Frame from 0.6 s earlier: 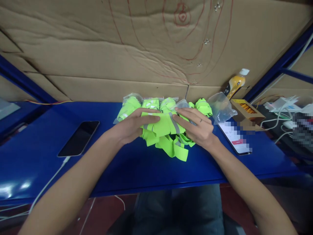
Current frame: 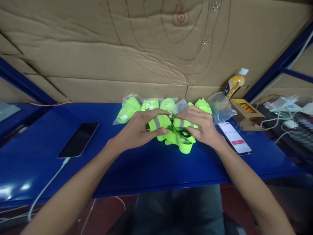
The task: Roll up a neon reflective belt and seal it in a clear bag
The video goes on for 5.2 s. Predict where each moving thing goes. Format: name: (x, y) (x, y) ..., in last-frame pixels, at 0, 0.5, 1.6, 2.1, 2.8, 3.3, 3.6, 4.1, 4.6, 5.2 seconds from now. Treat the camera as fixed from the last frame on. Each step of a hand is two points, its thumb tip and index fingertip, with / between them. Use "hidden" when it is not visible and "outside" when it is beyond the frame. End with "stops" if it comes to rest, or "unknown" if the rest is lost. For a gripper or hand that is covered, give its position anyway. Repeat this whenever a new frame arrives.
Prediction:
neon yellow reflective belt: (174, 129) (164, 128) (167, 131) (169, 131) (160, 140) (174, 128) (175, 128) (166, 127) (168, 121) (174, 128)
left hand: (171, 130)/(171, 115) (170, 132)/(165, 126) (174, 140)/(169, 127) (176, 143)/(171, 122) (168, 140)/(171, 128) (171, 136)/(170, 130) (168, 130)/(172, 125) (170, 120)/(170, 119) (168, 126)/(167, 114) (172, 139)/(179, 120)
right hand: (182, 126)/(172, 119) (170, 144)/(164, 119) (173, 126)/(168, 118) (171, 136)/(169, 128) (171, 141)/(160, 135) (168, 142)/(165, 117) (171, 134)/(174, 131) (178, 130)/(167, 127) (174, 124)/(177, 103) (175, 126)/(171, 118)

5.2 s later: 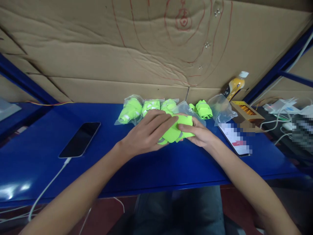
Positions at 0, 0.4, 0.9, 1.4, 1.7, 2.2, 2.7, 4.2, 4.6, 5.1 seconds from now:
neon yellow reflective belt: (176, 129) (171, 128) (171, 132) (176, 122) (177, 128) (176, 126) (168, 125) (169, 132) (201, 105) (213, 100)
left hand: (174, 140)/(181, 121) (171, 128)/(171, 115) (177, 123)/(174, 128) (173, 133)/(173, 125) (178, 136)/(177, 127) (178, 126)/(176, 117) (173, 118)/(170, 119) unknown
right hand: (177, 127)/(173, 119) (167, 138)/(175, 124) (170, 145)/(172, 116) (193, 104)/(168, 116) (184, 110)/(174, 115) (181, 119)/(178, 117) (181, 117)/(172, 113) (163, 136)/(169, 123) (198, 103)/(202, 99) (213, 96)/(216, 94)

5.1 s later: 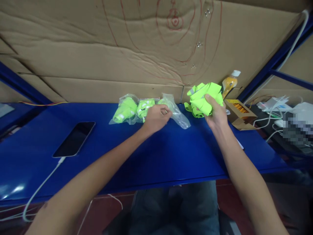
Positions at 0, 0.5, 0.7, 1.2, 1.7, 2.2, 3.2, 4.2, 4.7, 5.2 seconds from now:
neon yellow reflective belt: (205, 99) (196, 103) (195, 104) (186, 113) (182, 118) (179, 120) (178, 118) (174, 126) (174, 123) (171, 127)
clear zip bag: (175, 113) (151, 133) (151, 138) (149, 121) (143, 123) (140, 121) (137, 124) (143, 134) (143, 126) (143, 125)
left hand: (172, 114)/(171, 115) (157, 109)/(150, 104) (171, 139)/(161, 110) (164, 128)/(165, 100) (171, 131)/(163, 99) (171, 134)/(169, 104) (170, 127)/(170, 102) (174, 145)/(163, 119) (165, 134)/(164, 106) (161, 133)/(166, 118)
right hand: (205, 95)/(208, 93) (194, 101)/(197, 98) (194, 101)/(197, 99) (184, 113)/(185, 106) (179, 118)/(181, 108) (172, 123)/(177, 110) (172, 116)/(178, 109) (167, 128)/(171, 118) (167, 121)/(174, 113) (165, 129)/(168, 121)

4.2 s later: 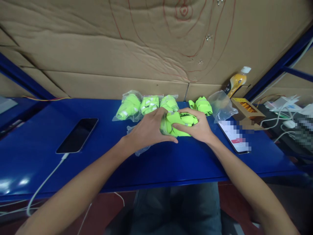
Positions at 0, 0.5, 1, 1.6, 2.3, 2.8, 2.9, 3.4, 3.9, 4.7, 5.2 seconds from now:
neon yellow reflective belt: (180, 124) (180, 121) (177, 125) (178, 125) (175, 120) (172, 126) (173, 124) (170, 127) (171, 125) (174, 123) (168, 121)
clear zip bag: (149, 132) (148, 124) (150, 123) (150, 122) (148, 120) (147, 123) (147, 124) (150, 123) (156, 122) stops
left hand: (180, 144)/(168, 117) (169, 133)/(170, 104) (166, 131)/(171, 115) (169, 131)/(174, 114) (169, 129)/(169, 110) (168, 130)/(174, 116) (171, 129)/(172, 110) (173, 132)/(170, 118) (176, 136)/(173, 113) (178, 141)/(176, 112) (170, 130)/(168, 108)
right hand: (172, 126)/(176, 116) (173, 119)/(180, 111) (170, 127)/(173, 119) (173, 125)/(175, 116) (170, 123)/(175, 113) (167, 127)/(165, 122) (168, 126)/(166, 119) (170, 130)/(167, 126) (174, 124)/(168, 118) (171, 125)/(172, 121) (172, 124)/(171, 122)

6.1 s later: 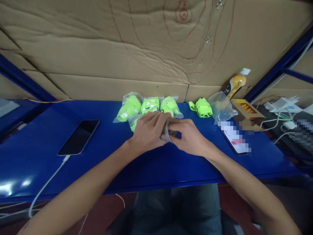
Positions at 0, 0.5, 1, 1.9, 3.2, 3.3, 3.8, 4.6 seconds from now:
neon yellow reflective belt: (152, 125) (160, 118) (165, 125) (165, 128) (165, 137) stops
clear zip bag: (152, 125) (161, 117) (165, 121) (165, 125) (165, 131) stops
left hand: (169, 129)/(172, 119) (176, 128)/(160, 99) (169, 113)/(168, 108) (165, 110)/(165, 111) (168, 113)/(169, 115) (169, 114)/(169, 117) (169, 114)/(168, 121) (171, 115)/(169, 120)
right hand: (166, 135)/(168, 140) (167, 130)/(168, 125) (183, 114)/(185, 116) (184, 111)/(184, 117) (173, 118)/(174, 121) (172, 119)/(173, 121) (173, 118)/(172, 124) (174, 119)/(176, 124)

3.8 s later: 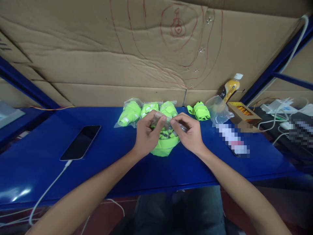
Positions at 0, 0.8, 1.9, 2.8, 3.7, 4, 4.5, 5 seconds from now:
neon yellow reflective belt: (165, 140) (164, 141) (160, 138) (161, 142) (163, 144) (163, 145) (165, 120) (192, 105)
clear zip bag: (165, 135) (164, 135) (160, 133) (162, 136) (164, 139) (164, 140) (165, 116) (193, 102)
left hand: (167, 117)/(166, 124) (169, 118)/(168, 123) (164, 116)/(162, 119) (170, 120)/(168, 124) (170, 119)/(167, 129) (174, 123)/(165, 131) (165, 114)/(157, 116) (165, 122)/(163, 115)
right hand: (171, 121)/(171, 126) (171, 122)/(174, 127) (174, 122)/(178, 127) (173, 126)/(179, 131) (169, 127)/(176, 131) (169, 126)/(177, 130) (174, 120)/(177, 115) (188, 109)/(197, 104)

